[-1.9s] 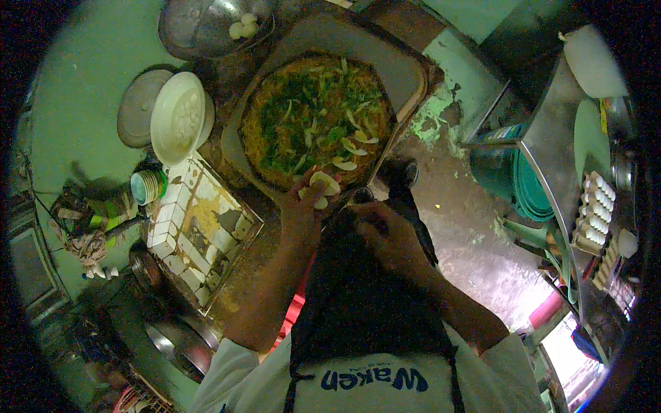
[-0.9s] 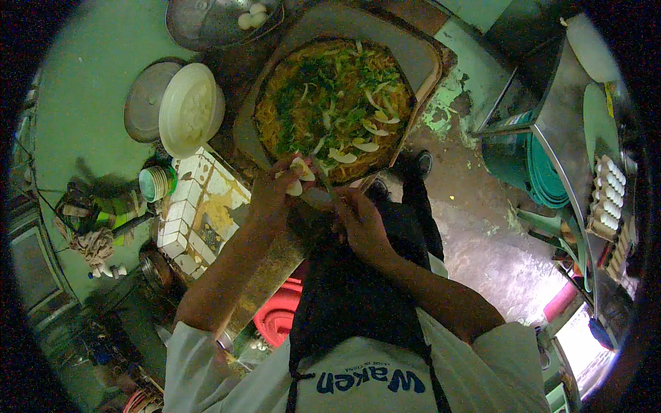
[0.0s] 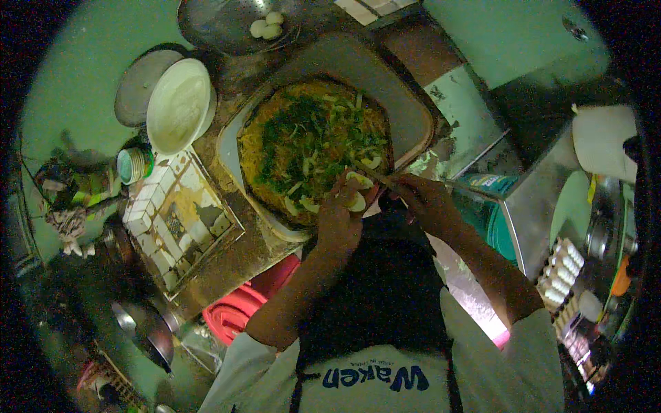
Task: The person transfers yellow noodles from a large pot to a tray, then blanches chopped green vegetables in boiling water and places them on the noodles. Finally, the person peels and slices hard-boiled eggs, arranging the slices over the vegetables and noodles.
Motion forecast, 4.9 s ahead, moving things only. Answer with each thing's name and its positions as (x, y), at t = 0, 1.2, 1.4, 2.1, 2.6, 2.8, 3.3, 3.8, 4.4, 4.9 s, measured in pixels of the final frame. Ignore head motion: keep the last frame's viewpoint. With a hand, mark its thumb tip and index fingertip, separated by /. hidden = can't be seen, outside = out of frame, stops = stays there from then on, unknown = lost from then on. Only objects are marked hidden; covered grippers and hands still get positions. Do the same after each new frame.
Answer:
small kitchen knife: (383, 180) (395, 136) (391, 130) (378, 111) (347, 87) (318, 96) (344, 125) (373, 160) (371, 148) (366, 162)
peeled hard-boiled egg: (357, 190) (373, 159) (373, 159) (368, 145) (372, 161) (347, 181) (339, 163) (345, 161) (338, 156) (347, 167)
left hand: (354, 183)/(355, 174) (366, 152)/(363, 142) (364, 152)/(360, 143) (369, 135)/(359, 127) (361, 155)/(357, 139) (343, 177)/(338, 160) (339, 168)/(331, 154) (338, 163)/(338, 149) (336, 158)/(330, 146) (353, 182)/(346, 168)
right hand: (397, 193)/(392, 189) (410, 134)/(403, 131) (407, 129)/(402, 133) (398, 104)/(395, 108) (374, 92)/(367, 82) (337, 106)/(332, 94) (391, 146)/(372, 131) (397, 166)/(383, 157) (389, 148)/(377, 143) (391, 163)/(381, 155)

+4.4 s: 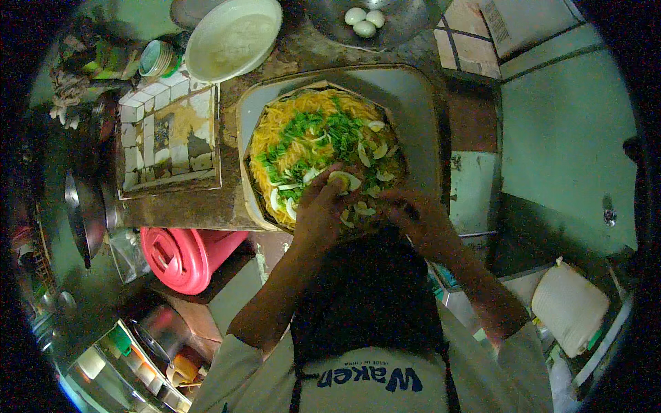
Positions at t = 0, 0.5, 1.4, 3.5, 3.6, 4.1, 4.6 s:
small kitchen knife: (376, 198) (364, 203) (356, 213) (430, 216) (441, 211) (455, 218) (399, 202)
peeled hard-boiled egg: (344, 182) (345, 193) (325, 205) hidden hidden hidden hidden
peeled hard-boiled egg: (355, 17) (355, 17) (355, 17) (355, 17) (355, 19) (351, 36) (347, 59)
left hand: (342, 184)/(343, 167) (342, 210)/(343, 194) (323, 210)/(328, 195) (354, 54)/(349, 46) (358, 16)/(351, 10) (370, 23)/(367, 17) (344, 50)/(368, 46)
right hand: (391, 209)/(383, 196) (383, 219)/(379, 205) (365, 230)/(365, 220) (431, 231)/(428, 220) (442, 229)/(439, 219) (451, 239)/(450, 231) (410, 212)/(398, 204)

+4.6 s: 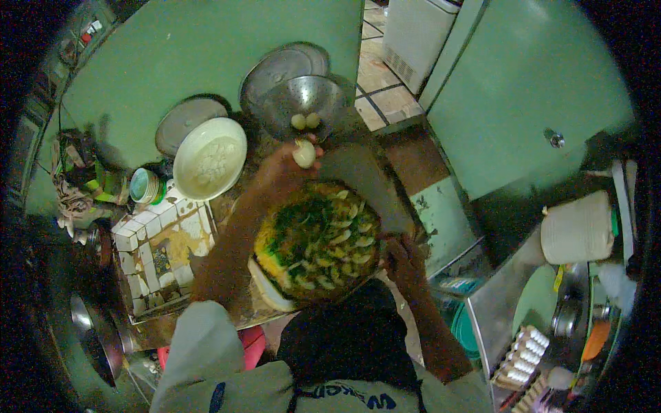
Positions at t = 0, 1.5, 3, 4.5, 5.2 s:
small kitchen knife: (382, 240) (369, 284) (343, 285) (350, 280) (331, 291)
peeled hard-boiled egg: (304, 154) (244, 222) (317, 277) (320, 278) (306, 282)
left hand: (300, 147)/(314, 138) (237, 217)/(246, 210) (314, 280)/(315, 264) (321, 277)/(322, 268) (309, 285)/(307, 274)
right hand: (393, 242)/(382, 242) (378, 295)/(370, 283) (359, 294)/(358, 282) (358, 291)/(355, 283) (340, 306)/(338, 299)

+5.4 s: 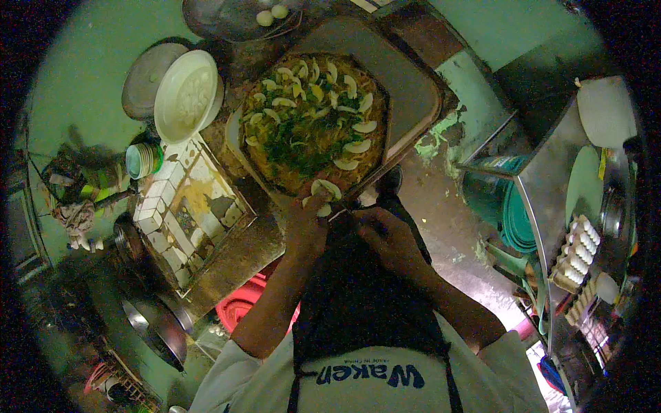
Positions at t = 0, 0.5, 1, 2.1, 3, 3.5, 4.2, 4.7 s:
small kitchen knife: (349, 211) (329, 216) (315, 209) (357, 135) (355, 177) (337, 174) (393, 157) hidden
peeled hard-boiled egg: (325, 192) (307, 192) (292, 189) (335, 144) (327, 166) (312, 176) hidden hidden
left hand: (324, 190)/(323, 181) (308, 189)/(308, 179) (293, 191)/(294, 178) (334, 138)/(335, 129) (321, 159)/(326, 151) (307, 167)/(314, 159) (218, 154)/(227, 151) (244, 155)/(260, 162)
right hand: (364, 228)/(359, 214) (339, 230)/(339, 218) (320, 225)/(320, 216) (379, 149)/(375, 140) (364, 186)/(361, 176) (357, 190)/(352, 184) (408, 147)/(400, 139) (398, 104)/(394, 87)

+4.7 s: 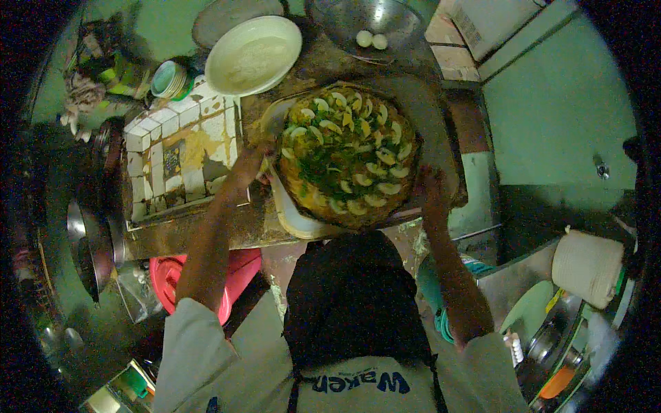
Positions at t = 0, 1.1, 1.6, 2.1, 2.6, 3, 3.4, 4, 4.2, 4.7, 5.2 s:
small kitchen knife: hidden (327, 243) (345, 229) (355, 230) (325, 229) (324, 212) (345, 209) (357, 207) (356, 218) (362, 210) (353, 209)
peeled hard-boiled egg: hidden (313, 215) (322, 212) (339, 213) (309, 208) (309, 191) (323, 190) (333, 190) (341, 190) (339, 179) (330, 173)
left hand: (268, 141)/(275, 154) (312, 216)/(319, 202) (321, 213)/(327, 202) (334, 212)/(339, 202) (304, 208)/(308, 199) (309, 192)/(314, 184) (320, 189)/(322, 178) (329, 191)/(332, 183) (334, 189)/(339, 182) (335, 181)/(343, 176) (335, 188)/(339, 179)
right hand: (418, 177)/(423, 161) (331, 265)/(333, 252) (346, 245)/(348, 232) (361, 252)/(364, 241) (333, 253)/(336, 238) (330, 238)/(329, 230) (351, 226)/(348, 221) (365, 224)/(359, 219) (369, 230)/(367, 219) (372, 220)/(370, 209) (359, 216)/(359, 205)

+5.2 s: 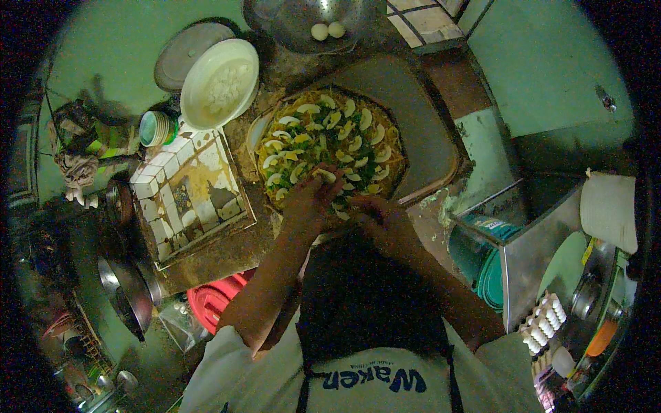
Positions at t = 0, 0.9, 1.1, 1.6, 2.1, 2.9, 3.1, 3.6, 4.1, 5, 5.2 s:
small kitchen knife: (351, 208) (419, 176) (443, 195) (462, 204) (342, 170) (285, 202) (302, 214) (324, 199) (323, 178) (320, 167) (321, 179)
peeled hard-boiled egg: (319, 32) (319, 32) (319, 32) (322, 20) (294, 156) (266, 196) (269, 198) (298, 186) (295, 170) (299, 154) (301, 150)
left hand: (333, 189)/(336, 179) (315, 103)/(302, 95) (319, 34)/(315, 26) (327, 29)/(322, 20) (315, 158)/(308, 126) (267, 195)/(275, 176) (273, 187)/(284, 172) (301, 183)/(305, 169) (296, 166)/(300, 158) (304, 158)/(307, 147) (300, 150)/(304, 140)
right hand: (357, 214)/(357, 202) (431, 191)/(425, 182) (450, 204)/(444, 194) (463, 209)/(461, 199) (348, 203)/(348, 188) (284, 224)/(294, 198) (303, 228)/(309, 205) (338, 220)/(336, 206) (330, 198)/(333, 188) (329, 187)/(329, 179) (325, 193)/(326, 180)

